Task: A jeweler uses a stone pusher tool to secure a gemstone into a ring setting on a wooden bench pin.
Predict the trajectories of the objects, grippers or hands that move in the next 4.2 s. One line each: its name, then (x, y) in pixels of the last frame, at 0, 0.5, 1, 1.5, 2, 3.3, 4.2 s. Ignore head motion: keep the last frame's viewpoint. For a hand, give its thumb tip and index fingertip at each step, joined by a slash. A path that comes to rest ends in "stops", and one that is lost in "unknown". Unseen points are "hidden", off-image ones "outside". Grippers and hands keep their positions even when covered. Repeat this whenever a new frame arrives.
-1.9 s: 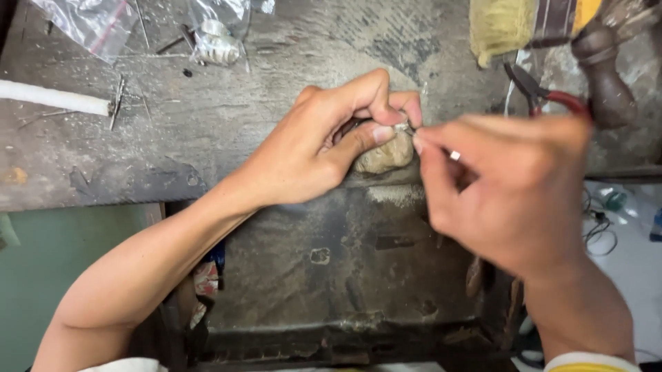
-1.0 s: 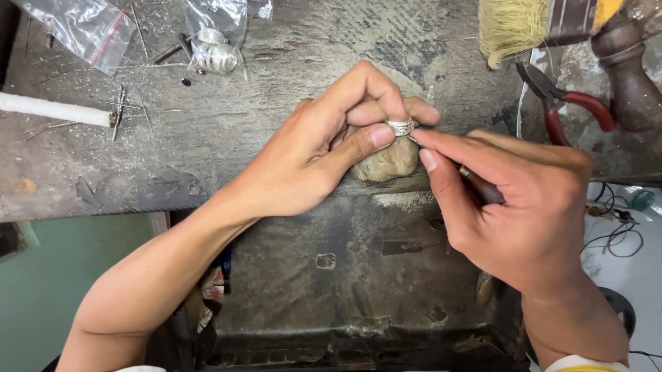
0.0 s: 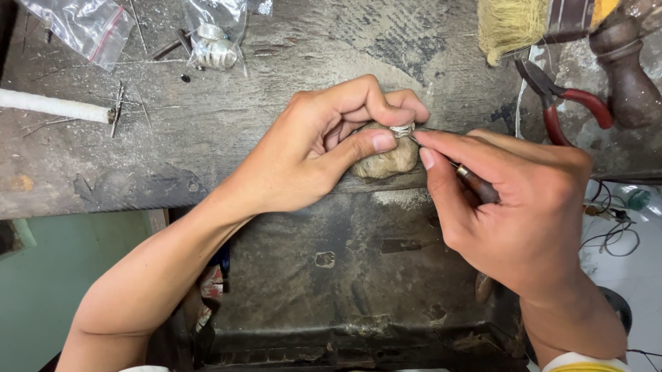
wooden-handled stone pusher: (462, 172) (462, 170) (462, 170) (461, 168) (459, 165) (464, 156) (457, 161)
left hand: (393, 141)/(395, 135) (394, 131)/(377, 136) (394, 132)/(375, 138) (394, 131)/(368, 136) (391, 136)/(365, 140) (390, 138)/(360, 141) (392, 138)/(371, 141)
right hand: (432, 140)/(420, 136) (433, 140)/(418, 136) (436, 139)/(418, 134) (433, 141)/(423, 151) (427, 139)/(425, 161) (427, 137)/(418, 150) (427, 140)/(427, 168)

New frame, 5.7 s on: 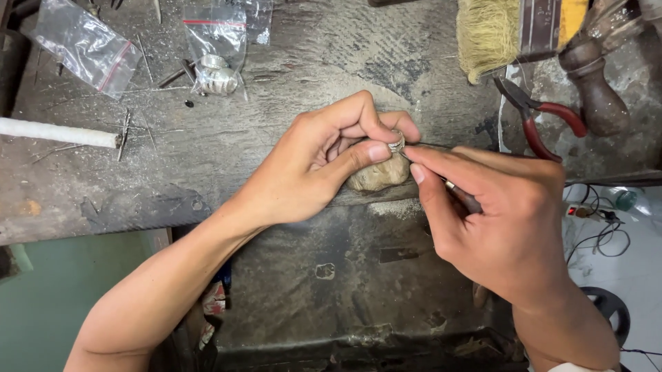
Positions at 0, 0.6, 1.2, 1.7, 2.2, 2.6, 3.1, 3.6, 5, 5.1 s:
wooden-handled stone pusher: (451, 185) (450, 184) (450, 183) (452, 182) (452, 181) (451, 183) (449, 194) (452, 193) (440, 199) (453, 165)
left hand: (387, 149)/(383, 155) (388, 146)/(380, 151) (390, 145)/(374, 153) (388, 146)/(376, 152) (387, 146)/(371, 155) stops
right hand: (422, 159)/(410, 147) (421, 156)/(408, 147) (423, 158)/(408, 147) (424, 155)/(411, 146) (420, 156)/(409, 147) (423, 154)/(411, 149) (420, 156)/(411, 158) (418, 158)/(409, 166) (413, 157)/(423, 188) (419, 150)/(418, 175)

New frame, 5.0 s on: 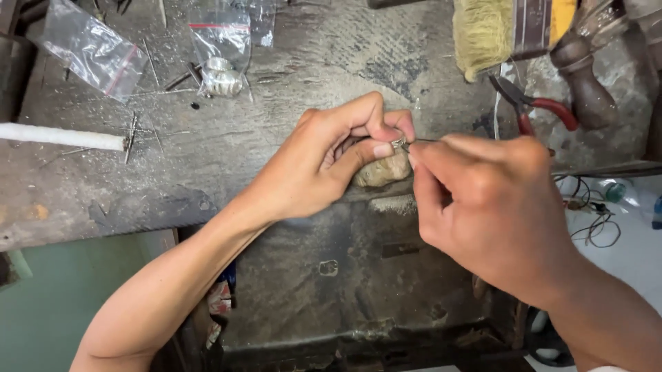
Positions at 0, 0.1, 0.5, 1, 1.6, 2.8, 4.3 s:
wooden-handled stone pusher: (445, 192) (457, 158) (453, 161) (459, 174) (457, 173) (448, 193) (450, 196)
left hand: (392, 143)/(372, 151) (395, 144)/(375, 153) (397, 142)/(370, 150) (393, 139)/(392, 145) (392, 140)/(389, 146) (389, 142)/(376, 148) (390, 144)/(376, 153)
right hand: (418, 151)/(428, 182) (424, 145)/(423, 169) (425, 145)/(453, 186) (428, 153)/(414, 147) (427, 150)/(414, 148) (417, 150)/(436, 182) (424, 154)/(424, 176)

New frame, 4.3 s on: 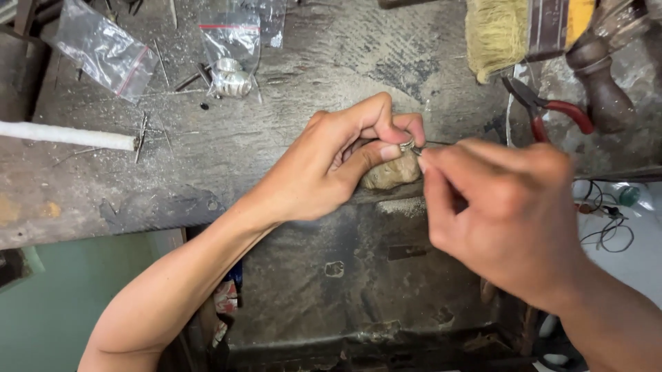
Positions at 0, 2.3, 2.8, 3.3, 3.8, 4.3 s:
silver ring: (407, 146) (399, 138) (398, 139) (395, 132) (395, 129) (391, 124)
wooden-handled stone pusher: (458, 198) (418, 1) (428, 14) (429, 8) stops
left hand: (397, 145)/(384, 155) (396, 143)/(414, 119) (393, 144)/(409, 116) (389, 144)/(400, 102) (390, 140)/(400, 103) (391, 139)/(396, 98)
right hand: (431, 155)/(431, 177) outside (459, 24)/(450, 5) (464, 123)/(465, 131) (463, 140)/(449, 127) (465, 143)/(448, 115)

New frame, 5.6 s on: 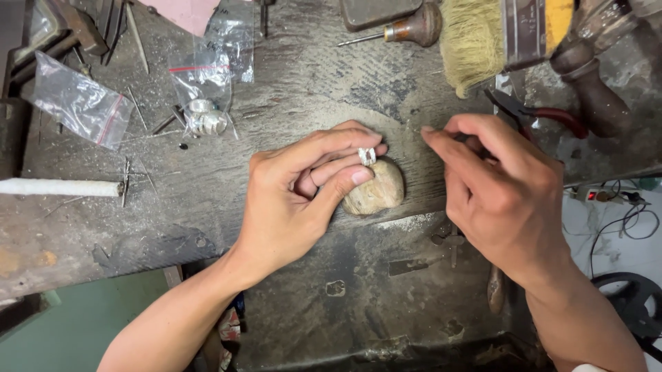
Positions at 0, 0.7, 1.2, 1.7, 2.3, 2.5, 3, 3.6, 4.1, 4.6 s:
silver ring: (367, 156) (364, 158) (368, 155) (389, 172) (396, 175) (397, 176) stops
thin metal pin: hidden hidden (426, 136) (450, 168) (440, 177) (431, 178) (419, 182) (417, 183) stops
left hand: (369, 173)/(375, 142) (368, 172)/(373, 144) (372, 172)/(375, 136) (402, 182)/(410, 166) (399, 187)/(408, 169) (396, 187)/(410, 170) (399, 192)/(405, 173) stops
right hand: (449, 143)/(430, 132) (448, 150)/(430, 130) (452, 147)/(442, 131) (472, 171)/(459, 163) (458, 182)/(450, 174) (455, 181)/(441, 175) (445, 181)/(430, 177) (444, 180)/(425, 175) stops

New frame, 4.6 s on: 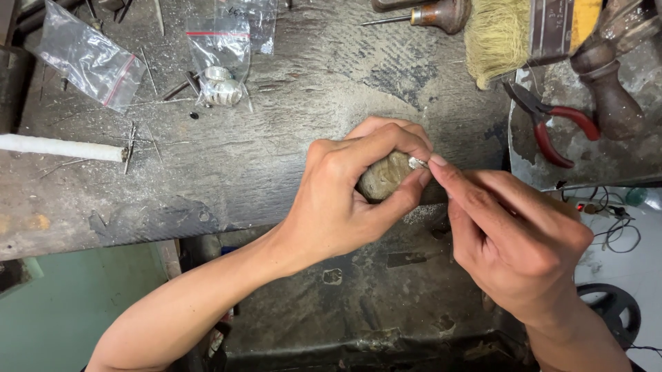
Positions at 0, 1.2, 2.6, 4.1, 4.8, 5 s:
right hand: (453, 170)/(437, 161) (454, 187)/(428, 166) (453, 185)/(432, 171) (468, 160)/(440, 154) (464, 165)/(447, 155) (455, 171)/(441, 159)

